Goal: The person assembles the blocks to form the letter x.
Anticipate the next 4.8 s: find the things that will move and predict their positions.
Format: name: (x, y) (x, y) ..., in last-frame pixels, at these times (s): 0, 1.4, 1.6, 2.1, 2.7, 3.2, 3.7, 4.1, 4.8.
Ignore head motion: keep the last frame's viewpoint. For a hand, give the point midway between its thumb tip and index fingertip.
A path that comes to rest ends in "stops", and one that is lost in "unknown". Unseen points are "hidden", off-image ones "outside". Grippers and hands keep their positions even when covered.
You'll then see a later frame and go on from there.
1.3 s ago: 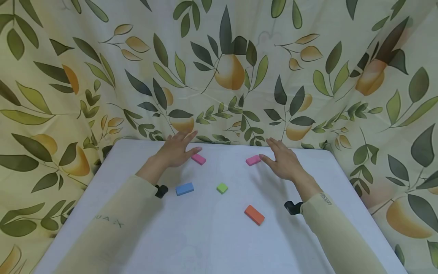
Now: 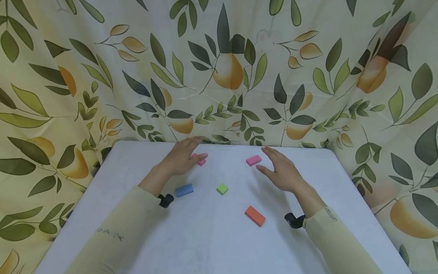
left hand: (213, 146) (222, 162) (223, 164) (225, 167) (226, 173) (227, 178) (229, 180) (230, 182) (230, 185)
right hand: (267, 158) (263, 174) (263, 176) (262, 179) (261, 187) (260, 193) (259, 200) (259, 204) (259, 207)

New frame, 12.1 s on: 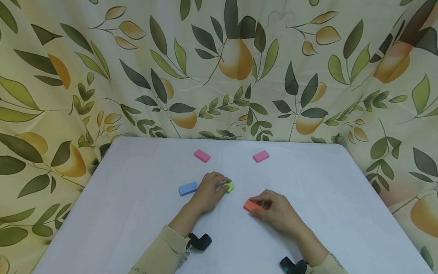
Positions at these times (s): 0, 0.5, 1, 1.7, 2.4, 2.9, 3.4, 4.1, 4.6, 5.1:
orange rectangular block: (255, 208) (252, 206) (250, 204) (248, 202) (247, 201) (246, 200) (246, 199) (245, 199) stops
right hand: (258, 206) (255, 204) (253, 203) (252, 201) (250, 199) (250, 198) (249, 198) (248, 196) stops

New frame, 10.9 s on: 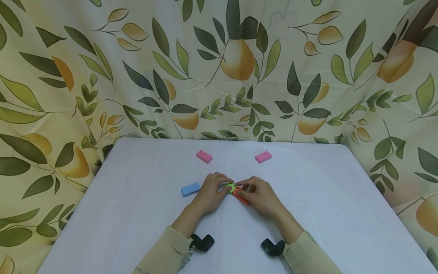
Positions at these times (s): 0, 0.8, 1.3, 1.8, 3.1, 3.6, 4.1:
left hand: (240, 185) (240, 185) (240, 185) (240, 185) (240, 182) (235, 180) (229, 180)

